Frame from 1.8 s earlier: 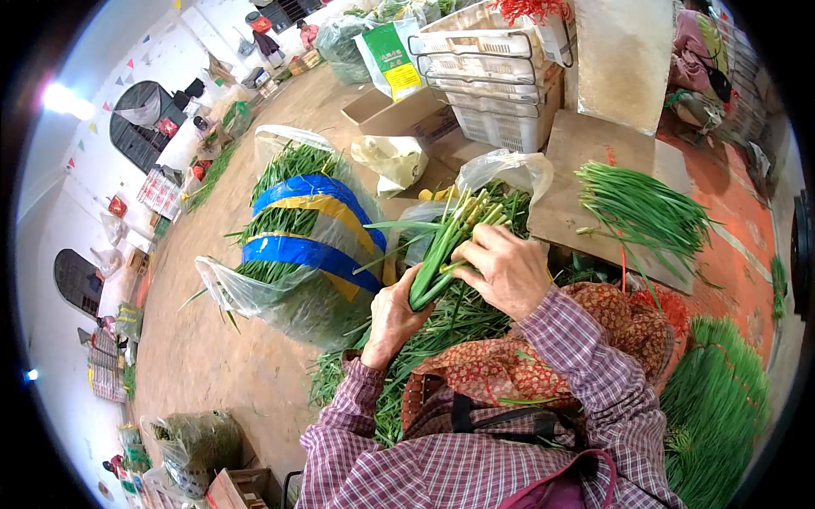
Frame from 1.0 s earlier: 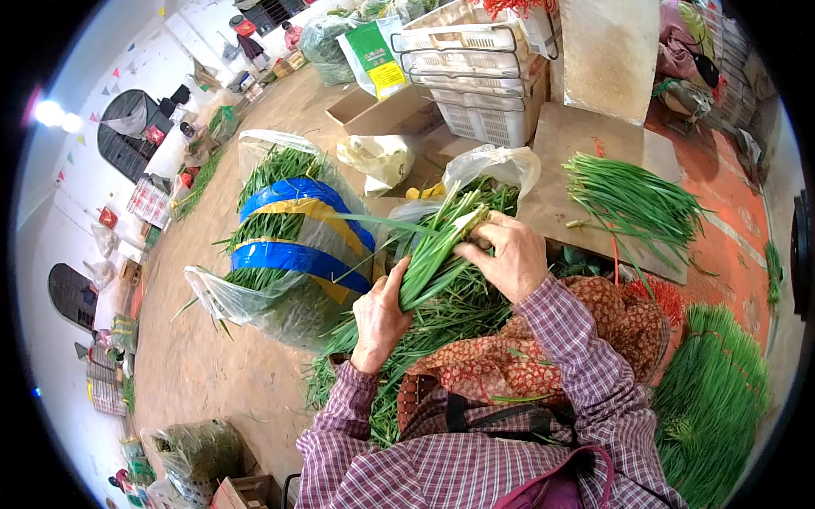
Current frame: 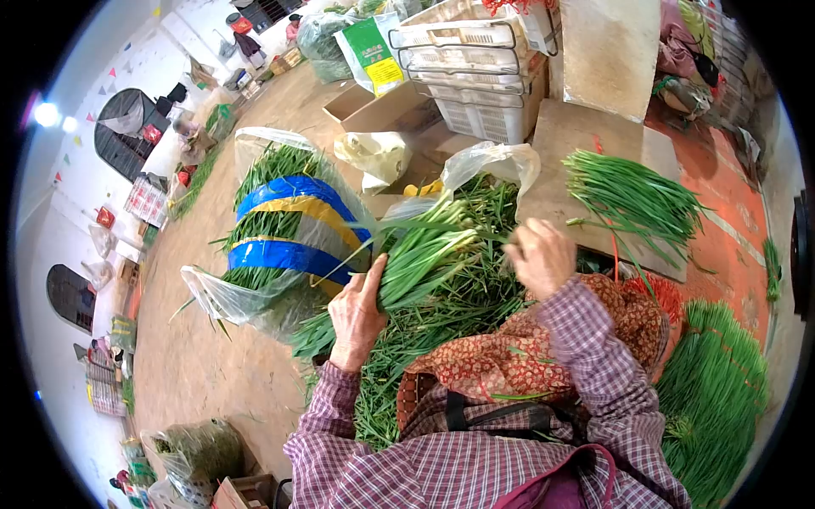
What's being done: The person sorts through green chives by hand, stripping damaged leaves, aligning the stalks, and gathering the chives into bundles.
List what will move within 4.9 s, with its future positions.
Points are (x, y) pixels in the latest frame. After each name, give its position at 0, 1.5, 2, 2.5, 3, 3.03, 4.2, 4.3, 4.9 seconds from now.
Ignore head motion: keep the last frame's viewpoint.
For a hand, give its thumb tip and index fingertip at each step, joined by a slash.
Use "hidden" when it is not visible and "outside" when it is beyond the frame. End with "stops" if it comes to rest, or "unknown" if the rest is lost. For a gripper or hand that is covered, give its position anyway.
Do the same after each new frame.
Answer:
bunch of green chives: (414, 258) (386, 257) (407, 257) (388, 256) (398, 248) (399, 247) (391, 275) (396, 277) (414, 287)
left hand: (373, 303)/(382, 255) (357, 302)/(352, 259) (372, 300)/(374, 253) (355, 302)/(349, 257) (384, 299)/(372, 260) (386, 298)/(374, 259) (398, 326)/(402, 298) (401, 329)/(406, 302) (407, 347)/(421, 321)
right hand: (508, 247)/(522, 247) (562, 286)/(569, 276) (442, 263)/(453, 250) (540, 249)/(547, 240) (471, 233)/(471, 214) (472, 233)/(472, 215) (515, 256)/(519, 254) (510, 251)/(515, 246) (480, 223)/(479, 216)

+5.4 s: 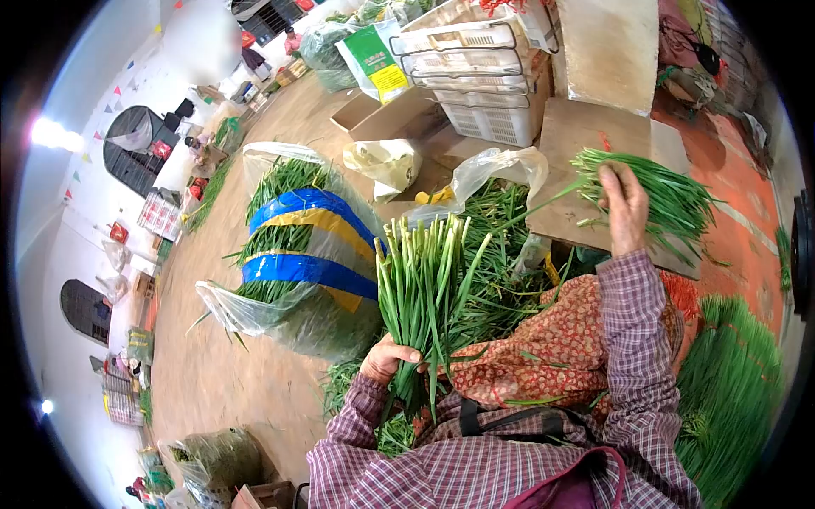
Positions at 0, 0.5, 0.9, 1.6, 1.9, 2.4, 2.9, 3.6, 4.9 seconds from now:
bunch of green chives: (418, 299) (373, 296) (469, 265) (546, 328) (523, 339) (518, 335) (508, 335) (457, 373) (445, 365)
left hand: (415, 356)/(430, 333) (382, 348)/(404, 324) (481, 331)/(488, 308) (526, 356)/(533, 310) (519, 294)/(512, 253) (494, 280)/(492, 258) (451, 258)/(464, 253) (413, 290)/(429, 240) (404, 294)/(415, 262)
right hand: (605, 169)/(601, 164) (614, 213)/(611, 208) (528, 209)/(520, 168) (537, 252)/(521, 219) (492, 265)/(487, 247) (500, 250)/(496, 239) (507, 226)/(498, 222) (420, 279)/(422, 258) (423, 327)/(400, 231)

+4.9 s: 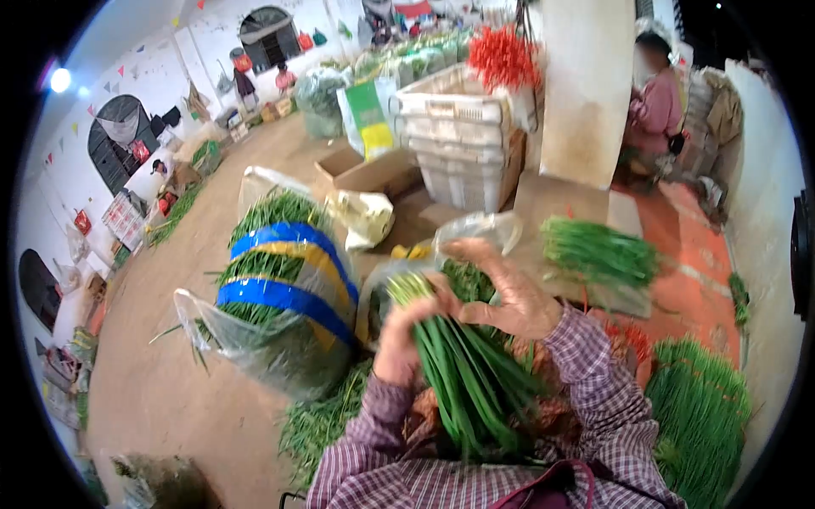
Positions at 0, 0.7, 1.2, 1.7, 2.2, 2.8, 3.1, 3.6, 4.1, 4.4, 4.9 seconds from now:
bunch of green chives: (461, 366) (401, 316) (455, 321) (509, 356) (502, 352) (503, 358) (506, 359) (498, 359) stops
left hand: (432, 306)/(438, 283) (304, 258)/(301, 247) (555, 361)/(553, 355) (578, 424)/(580, 413) (576, 427)/(581, 415) (583, 428)/(587, 417) (579, 427)/(575, 418) (579, 431)/(577, 424) (581, 433)/(581, 425) (576, 422)/(574, 414) (575, 429)/(574, 423)
right hand: (459, 323)/(445, 251) (546, 287)/(548, 283) (548, 305)/(550, 269) (570, 328)/(565, 324) (537, 355)/(545, 343) (557, 327)/(560, 324) (515, 298)/(504, 295) (483, 297)/(483, 292) (483, 292)/(491, 288) (471, 292)/(468, 286) (478, 300)/(481, 294)

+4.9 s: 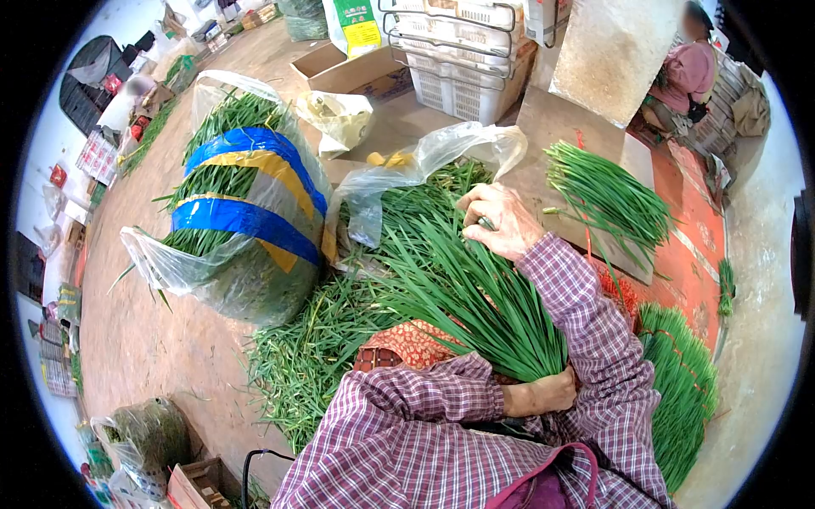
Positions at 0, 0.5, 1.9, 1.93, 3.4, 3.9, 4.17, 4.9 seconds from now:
bunch of green chives: (479, 299) (475, 305) (472, 305) (473, 306) (669, 157) (612, 169) (602, 173) (603, 174)
left hand: (556, 394)/(556, 386) (559, 400)/(581, 391) (560, 399)/(575, 387) (562, 399)/(581, 388) (664, 122)/(646, 86) (559, 173)/(550, 171) (566, 177)/(552, 171) (560, 225)/(546, 224)
right hand: (467, 232)/(471, 224) (437, 249)/(433, 233) (483, 264)/(489, 258) (481, 259)/(487, 252) (662, 199)/(699, 146) (613, 187)/(621, 147) (594, 190)/(603, 157) (601, 177)/(608, 157)

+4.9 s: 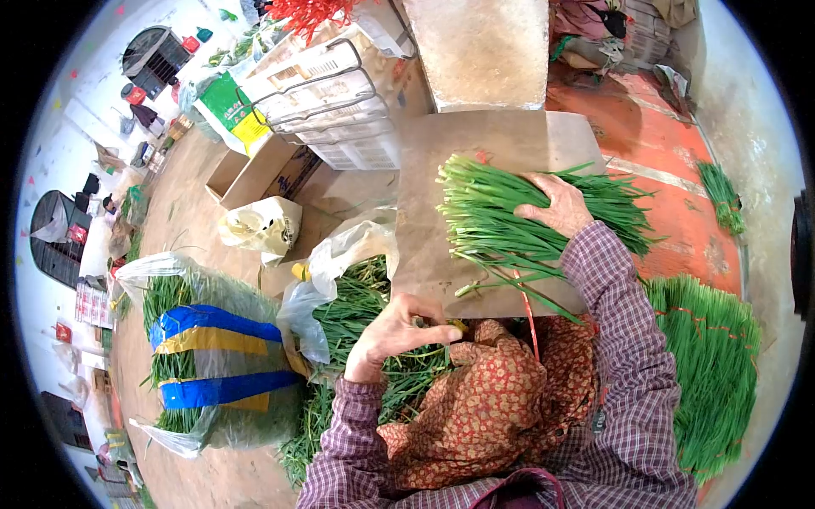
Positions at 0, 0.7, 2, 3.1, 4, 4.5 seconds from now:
left hand: (457, 336)/(441, 338) (458, 213)/(448, 209) (441, 224)/(439, 219) (485, 225)/(473, 202) (476, 229)/(472, 219) (473, 231)/(477, 213)
right hand: (516, 216)/(522, 175) (518, 206)/(528, 174) stops

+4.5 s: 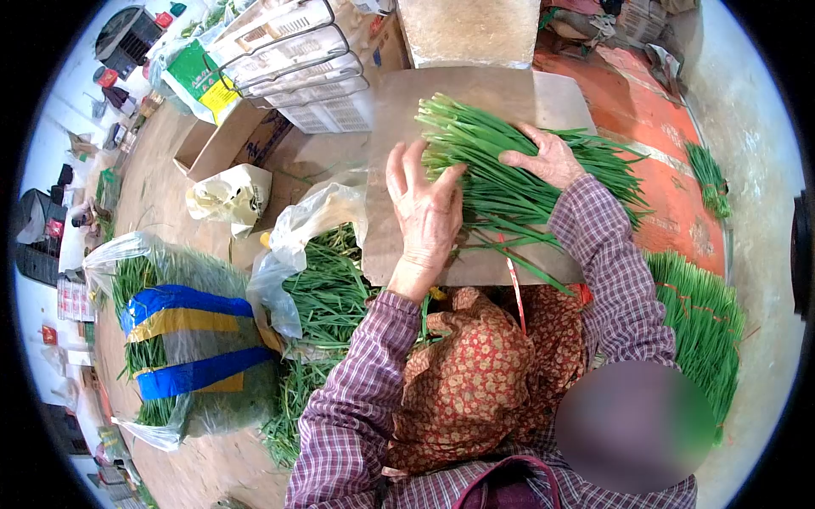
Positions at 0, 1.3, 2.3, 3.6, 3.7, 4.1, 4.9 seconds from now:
bunch of green chives: (499, 155) (511, 157) (534, 167) stops
open clear plastic bag of chives: (316, 267) (316, 267) (316, 267) (295, 245) (297, 246) (297, 243) (309, 233)
left hand: (454, 189)/(460, 169) (470, 194)/(476, 182) (349, 325)/(345, 304) (357, 347)/(360, 306) (354, 352)/(357, 309) (362, 312)/(374, 283) (342, 283)/(348, 251)
right hand: (501, 158)/(508, 127) (496, 163)/(510, 125) (328, 284)/(341, 252) (322, 153)/(327, 145) (327, 154)/(334, 146) (330, 156)/(335, 142) (323, 158)/(327, 153)

